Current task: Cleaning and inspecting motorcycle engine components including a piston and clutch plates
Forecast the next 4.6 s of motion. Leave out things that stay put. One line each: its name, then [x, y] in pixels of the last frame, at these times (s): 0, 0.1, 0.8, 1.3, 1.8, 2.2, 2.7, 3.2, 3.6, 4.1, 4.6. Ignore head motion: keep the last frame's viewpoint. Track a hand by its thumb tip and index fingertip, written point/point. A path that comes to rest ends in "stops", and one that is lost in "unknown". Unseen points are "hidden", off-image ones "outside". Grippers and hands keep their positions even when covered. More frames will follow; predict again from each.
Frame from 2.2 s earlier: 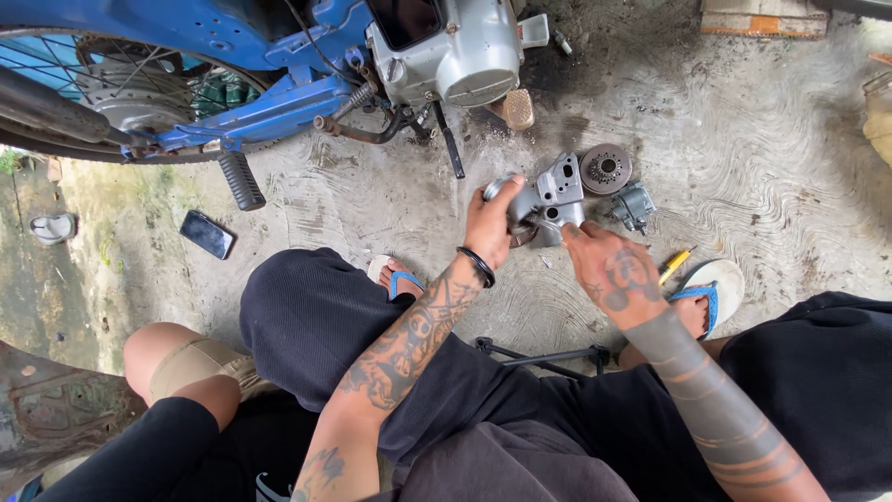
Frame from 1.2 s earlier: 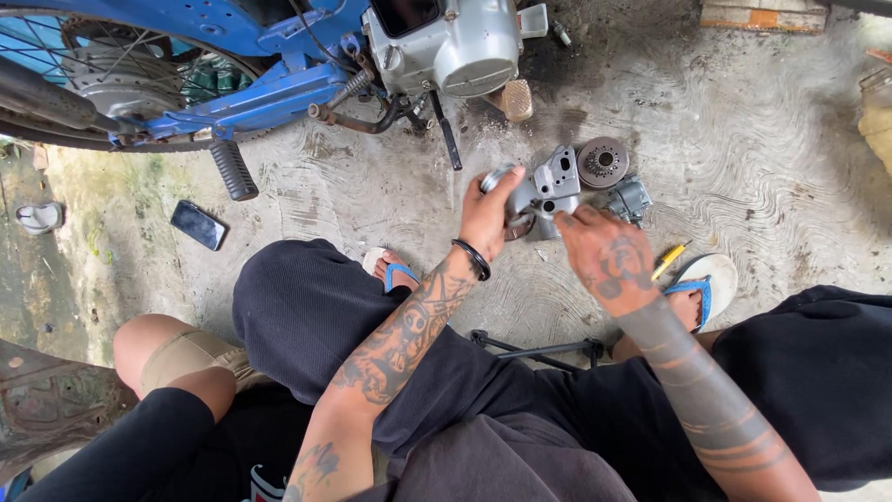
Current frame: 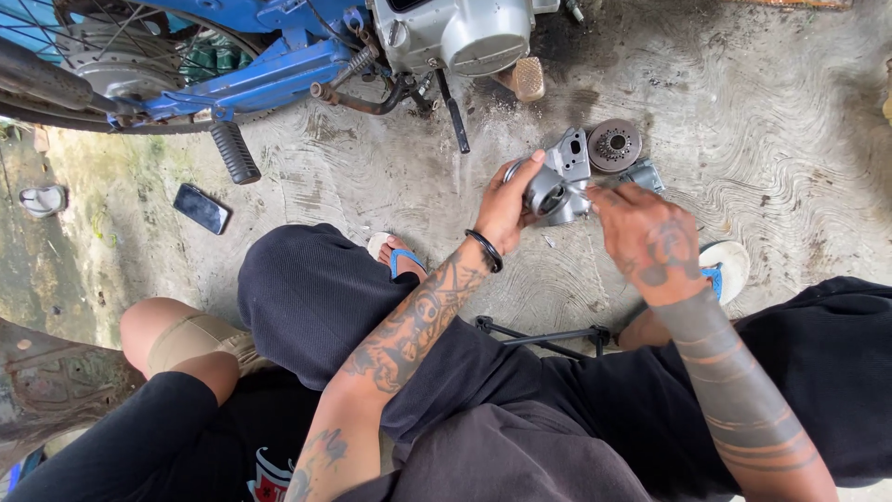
silver piston: [537, 185] [550, 185] [532, 170] [532, 170] [512, 171] [534, 182] [525, 161] [542, 165] [538, 166] [507, 166] [556, 174]
toothbrush: [591, 188] [600, 198] [585, 195] [582, 197] [565, 214] [579, 212] [575, 218] [568, 204] [563, 210] [564, 223] [589, 209]
left hand: [543, 153]/[536, 161] [541, 147]/[537, 157] [527, 130]/[528, 152] [556, 153]/[531, 146] [523, 153]/[508, 150] [548, 160]/[534, 164] [522, 153]/[525, 121] [526, 157]/[544, 118] [518, 158]/[533, 115] [479, 166]/[501, 114] [517, 180]/[553, 115]
right hand: [599, 204]/[591, 198] [618, 201]/[605, 199] [601, 217]/[592, 200] [593, 215]/[586, 199] [569, 220]/[575, 226] [571, 230]/[557, 225] [581, 227]/[572, 231] [573, 213]/[569, 216] [566, 214]/[560, 216] [572, 234]/[569, 234] [596, 221]/[584, 209]

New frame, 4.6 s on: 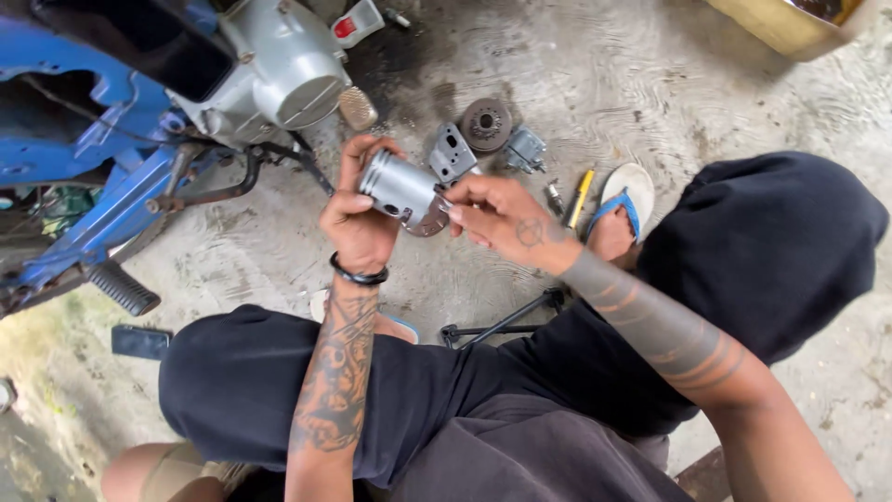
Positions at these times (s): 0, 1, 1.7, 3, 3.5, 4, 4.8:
silver piston: [399, 188] [317, 174] [427, 199] [436, 230] [440, 228] stops
toothbrush: [445, 206] [458, 202] [492, 174] [500, 156] [480, 199] [491, 179] [519, 150]
left hand: [364, 210]/[370, 138] [275, 159]/[294, 140] [390, 160]/[431, 151] [413, 189]/[443, 187] [412, 194]/[441, 187] [411, 198]/[445, 182] [410, 197]/[451, 183]
right hand: [454, 214]/[441, 208] [467, 213]/[457, 202] [474, 188]/[476, 178] [480, 172]/[490, 161] [449, 230]/[458, 214] [471, 198]/[484, 188] [489, 171]/[502, 155]

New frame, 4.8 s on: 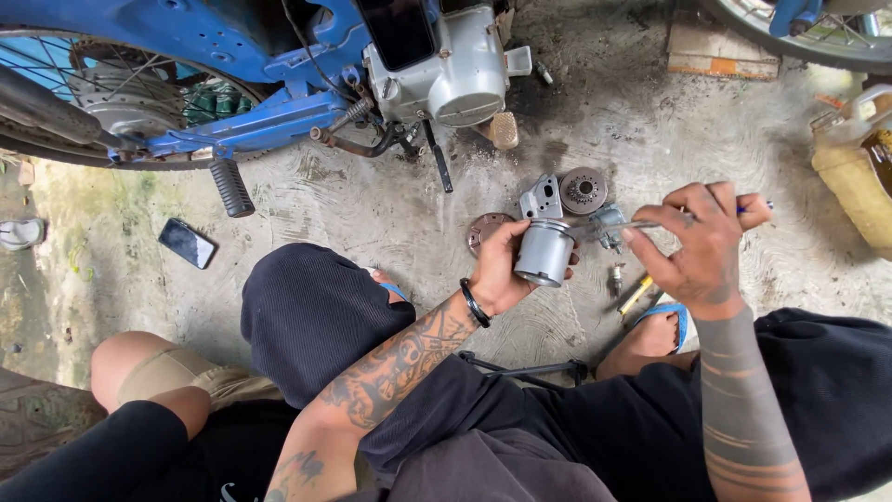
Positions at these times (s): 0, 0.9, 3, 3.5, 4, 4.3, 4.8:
silver piston: [544, 252] [529, 293] [562, 242] [520, 208] [465, 219] [452, 208] [466, 218]
toothbrush: [655, 223] [580, 278] hidden [593, 172] [714, 297] [750, 335] [722, 379]
left hand: [529, 220]/[567, 225] [524, 261]/[547, 263] [554, 206]/[584, 217] [515, 173]/[540, 183] [456, 187]/[484, 191] [439, 176]/[466, 181] [459, 185]/[482, 192]
right hand: [621, 229]/[636, 221] [559, 295]/[560, 282] unknown

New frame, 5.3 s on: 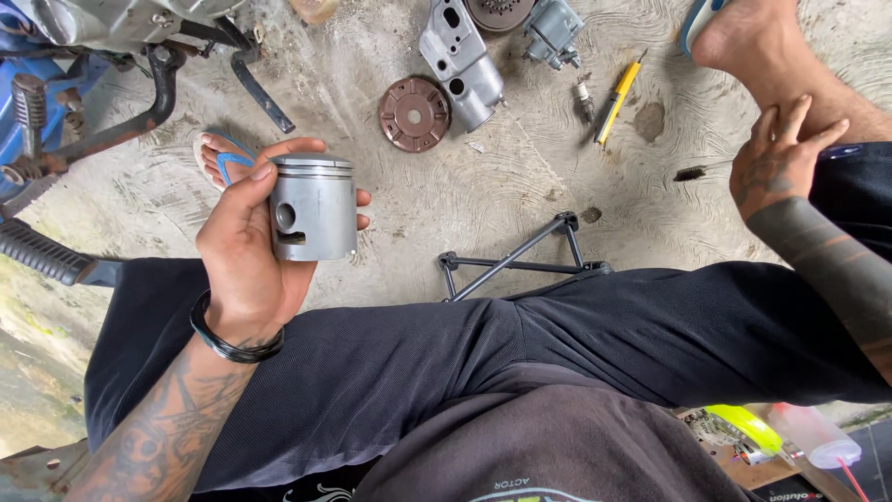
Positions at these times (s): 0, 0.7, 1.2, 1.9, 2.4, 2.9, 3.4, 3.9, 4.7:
silver piston: [314, 208] [321, 200] [324, 199] [353, 202] [397, 199] [465, 169] [445, 162] [452, 163] hidden
toothbrush: [730, 163] [747, 167] [704, 67] [446, 133] outside outside outside outside outside
perforated ring clutch plate: [499, 10] [499, 10] [499, 10] [499, 10] [499, 10] [499, 10] [499, 10] [499, 10] outside
left hand: [265, 175]/[317, 147] [277, 169]/[320, 144] [280, 171]/[335, 136] [294, 159]/[349, 128] [413, 209]/[398, 169] [476, 187]/[461, 153] [457, 177]/[435, 147] [465, 179]/[444, 149] [512, 21]/outside
right hand: [750, 151]/[766, 117] [752, 154]/[779, 130] [742, 87]/[763, 71] [424, 173]/[477, 111] outside outside outside [702, 4]/[742, 4] outside

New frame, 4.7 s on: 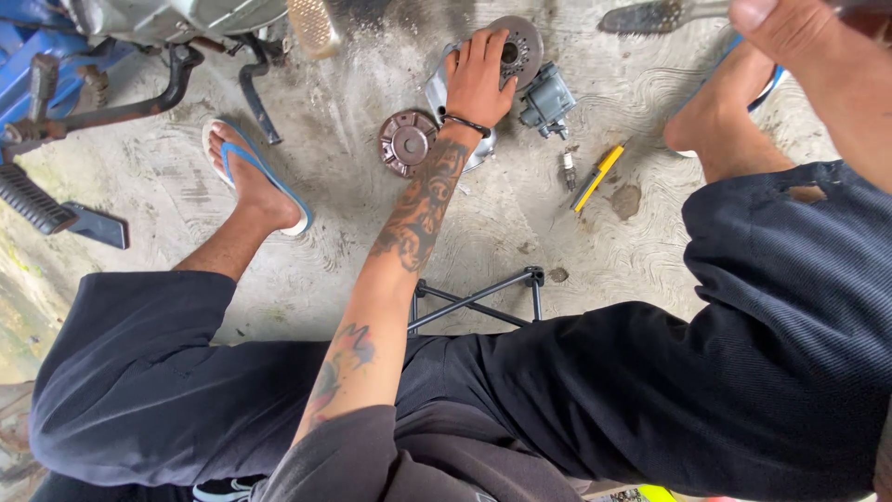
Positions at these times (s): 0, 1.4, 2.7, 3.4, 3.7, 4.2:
toothbrush: [725, 8] [735, 31] [695, 76] [683, 84] [687, 75] outside
perforated ring clutch plate: [513, 53] [496, 59] [519, 204] [511, 189] [518, 185] [388, 99]
splined clutch hub: [510, 52] hidden [520, 205] [512, 188] [508, 181] [508, 181]
left hand: [514, 76]/[503, 35] [487, 63]/[490, 40] [536, 220]/[525, 181] [523, 219]/[526, 167] [539, 188]/[527, 150] [291, 51]/[437, 22]
right hand: [737, 11]/[730, 61] [752, 15]/[770, 22] [685, 66]/[722, 79] [671, 70]/[708, 79] [671, 67]/[711, 71] outside/[644, 10]

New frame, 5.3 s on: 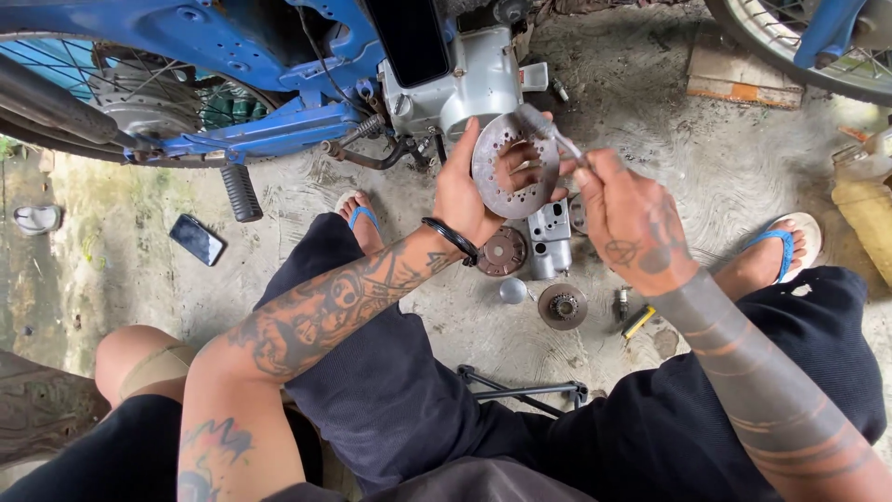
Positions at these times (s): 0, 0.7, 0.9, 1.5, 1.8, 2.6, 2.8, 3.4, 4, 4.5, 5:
toothbrush: [577, 156] [576, 181] [585, 167] [578, 164] [586, 158] [567, 177] [560, 184] [558, 185] [558, 192] [576, 168] [582, 165]
left hand: [475, 116]/[549, 115] [488, 110]/[563, 115] [486, 115]/[565, 117] [498, 130]/[563, 129] [497, 136]/[561, 124] [488, 141]/[559, 111] [486, 135]/[556, 101] [486, 120]/[563, 109] [495, 126]/[568, 114] [486, 120]/[559, 111] [487, 104]/[561, 117]
right hand: [580, 179]/[575, 188] [584, 189]/[588, 192] [584, 187]/[587, 193] [580, 183]/[584, 190] [589, 178]/[588, 185] [581, 190]/[580, 195] [572, 199]/[579, 200] [569, 201]/[579, 184] [567, 205]/[579, 189] [578, 196]/[589, 183] [587, 186]/[598, 183]

